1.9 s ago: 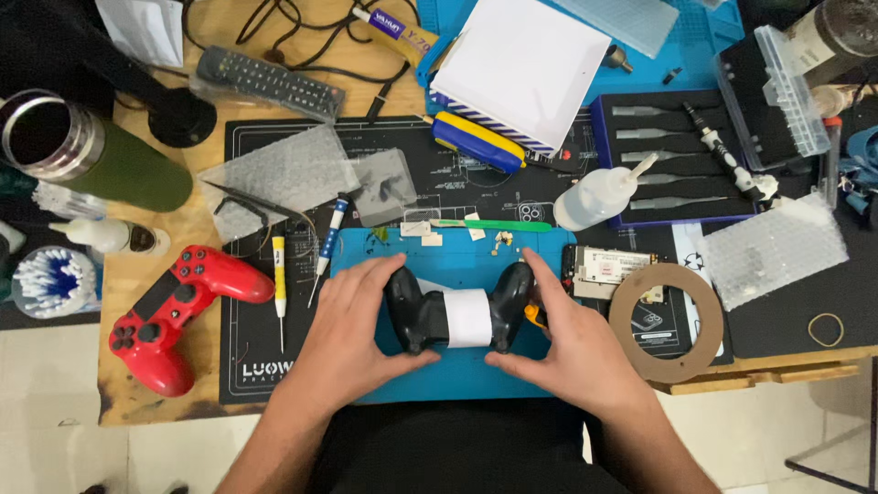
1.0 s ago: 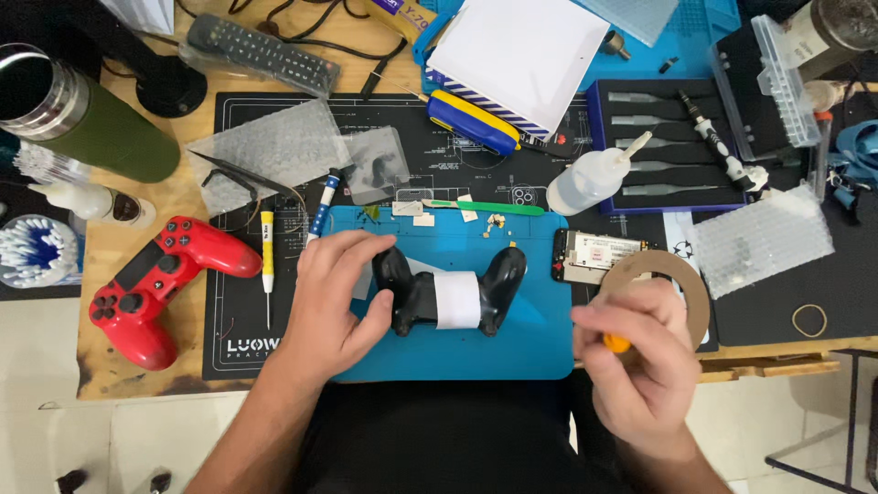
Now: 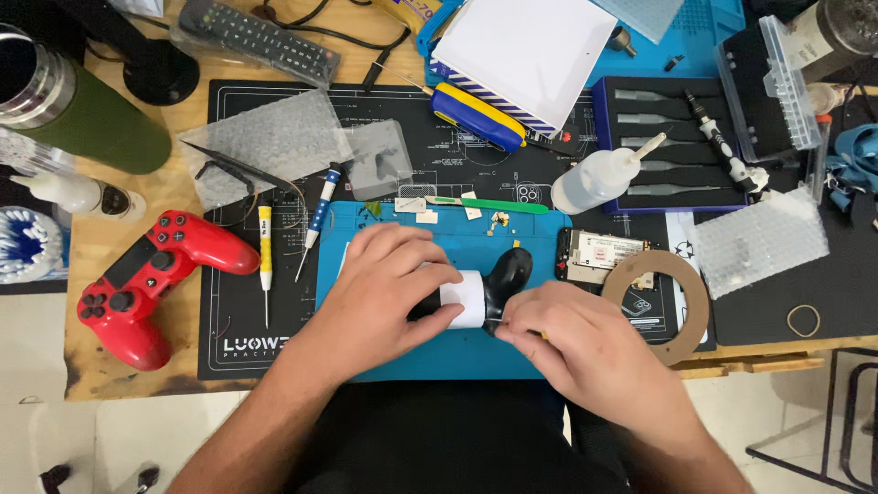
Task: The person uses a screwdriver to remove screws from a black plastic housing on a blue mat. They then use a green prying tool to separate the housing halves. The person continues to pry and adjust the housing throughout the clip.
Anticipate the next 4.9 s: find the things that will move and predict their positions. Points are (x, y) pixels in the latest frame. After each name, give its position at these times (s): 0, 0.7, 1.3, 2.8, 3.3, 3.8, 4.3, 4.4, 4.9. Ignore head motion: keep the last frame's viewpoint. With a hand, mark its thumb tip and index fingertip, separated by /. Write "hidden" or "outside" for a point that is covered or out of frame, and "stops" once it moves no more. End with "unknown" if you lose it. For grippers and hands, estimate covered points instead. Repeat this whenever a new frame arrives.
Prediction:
orange-handled screwdriver: (543, 333) hidden hidden hidden hidden hidden hidden hidden (525, 333)
left hand: (461, 308)/(455, 283) (468, 326)/(455, 286) (468, 326)/(455, 284) (467, 327)/(461, 289) (468, 325)/(455, 287) (470, 330)/(461, 289) (502, 341)/(500, 325) (500, 343)/(503, 334) (509, 336)/(514, 320)
right hand: (504, 336)/(514, 329) (514, 348)/(477, 297) (501, 342)/(472, 306) (481, 345)/(479, 299) (486, 342)/(457, 287) (490, 341)/(462, 285) (492, 338)/(453, 287) (494, 338)/(449, 287) (493, 343)/(551, 336)

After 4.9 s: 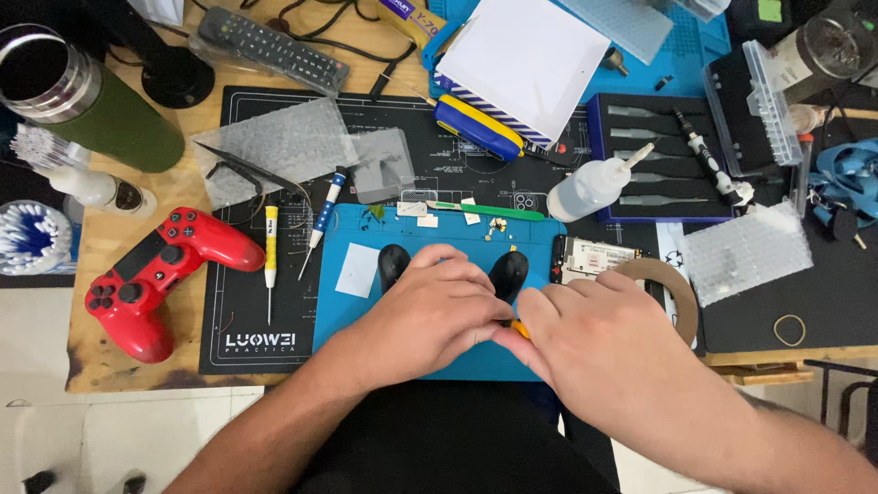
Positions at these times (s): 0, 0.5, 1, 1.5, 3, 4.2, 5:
left hand: (507, 332)/(511, 317) (500, 333)/(496, 319) (509, 341)/(497, 322) (508, 334)/(488, 323) (460, 328)/(468, 286) stops
right hand: (492, 339)/(547, 333) (473, 338)/(544, 329) (497, 336)/(540, 334) (543, 328)/(534, 342) (540, 350)/(529, 360) (546, 339)/(544, 363) (524, 338)/(523, 350)

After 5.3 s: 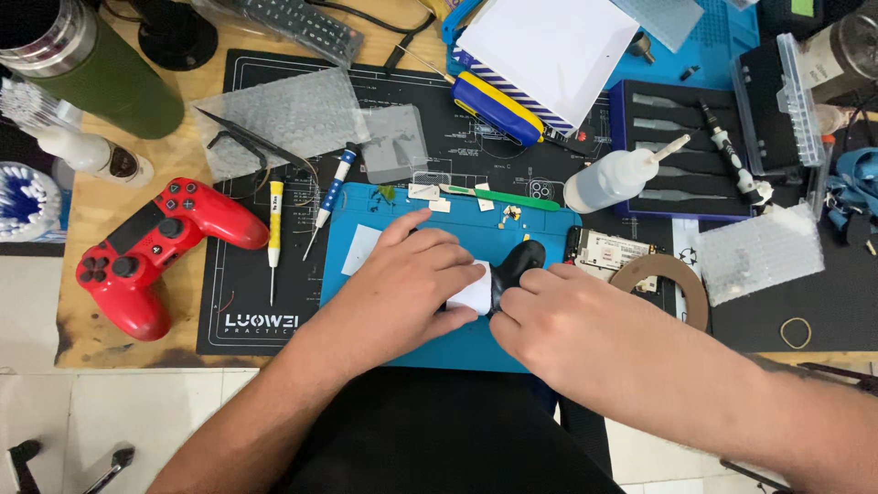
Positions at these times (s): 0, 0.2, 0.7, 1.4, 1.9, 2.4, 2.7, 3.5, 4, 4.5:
orange-handled screwdriver: hidden hidden hidden hidden (534, 338) (533, 343) (536, 336) (532, 320) (530, 318) hidden
left hand: (471, 317)/(482, 276) (472, 318)/(482, 277) (467, 310)/(480, 276) (515, 320)/(511, 321) (515, 328)/(522, 320) (515, 326)/(524, 317) (521, 345)/(532, 326) (517, 330)/(529, 314) (525, 339)/(535, 316) (522, 334)/(522, 328)
right hand: (531, 337)/(536, 348) (533, 326)/(537, 339) (525, 330)/(475, 318) (541, 345)/(526, 360) (490, 345)/(561, 337) (507, 343)/(558, 337) (509, 343)/(562, 334) (513, 333)/(574, 341) (518, 342)/(580, 340) (521, 345)/(562, 340)

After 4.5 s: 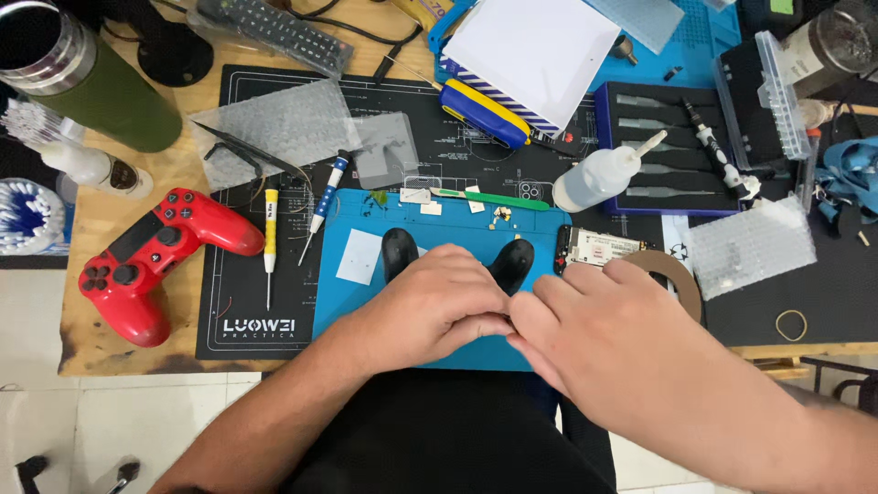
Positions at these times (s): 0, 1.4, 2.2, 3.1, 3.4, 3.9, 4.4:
left hand: (511, 330)/(512, 325) (507, 332)/(503, 313) (500, 324)/(511, 319) (507, 322)/(493, 311) (509, 321)/(495, 315) (508, 322)/(512, 317) (515, 329)/(509, 312)
right hand: (511, 341)/(551, 335) (479, 334)/(533, 318) (508, 334)/(498, 320) (487, 320)/(517, 319) (493, 323)/(515, 317) (504, 328)/(495, 314) (485, 338)/(564, 327)

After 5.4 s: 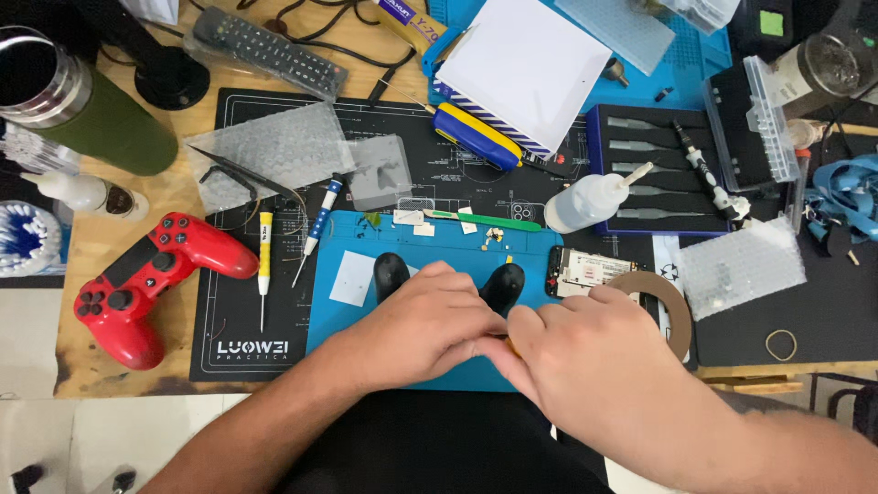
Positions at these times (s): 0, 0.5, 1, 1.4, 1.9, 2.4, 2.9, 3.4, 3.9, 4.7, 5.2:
orange-handled screwdriver: (512, 343) (502, 340) (492, 337) (495, 339) (498, 341) (489, 336) (483, 334) hidden hidden (490, 334) hidden
left hand: (501, 356)/(506, 335) (501, 348)/(498, 341) (455, 348)/(455, 266) (421, 348)/(424, 252) stops
right hand: (477, 350)/(548, 356) (483, 355)/(537, 348) (532, 367)/(525, 371) (490, 357)/(479, 335) (494, 372)/(536, 361) (531, 348)/(533, 363) (514, 360)/(516, 367) (505, 363)/(458, 342) (525, 353)/(448, 326) (494, 353)/(538, 360) (519, 350)/(520, 363)

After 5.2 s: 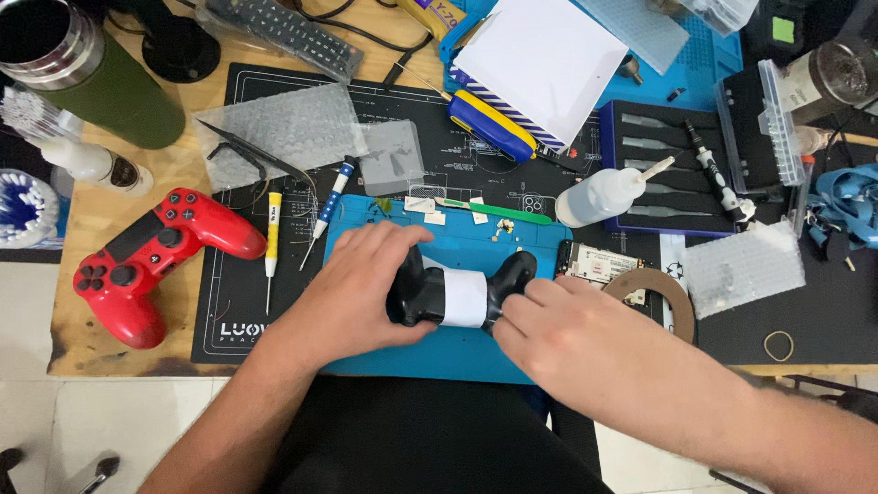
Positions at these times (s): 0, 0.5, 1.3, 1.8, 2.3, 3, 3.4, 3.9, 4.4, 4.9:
right hand: (530, 340)/(531, 353) (484, 369)/(524, 348) (503, 346)/(475, 313) (499, 348)/(480, 310) (524, 348)/(473, 329) (495, 386)/(508, 321) (513, 344)/(475, 298) (503, 354)/(490, 300) (512, 345)/(462, 294) (512, 348)/(480, 312)

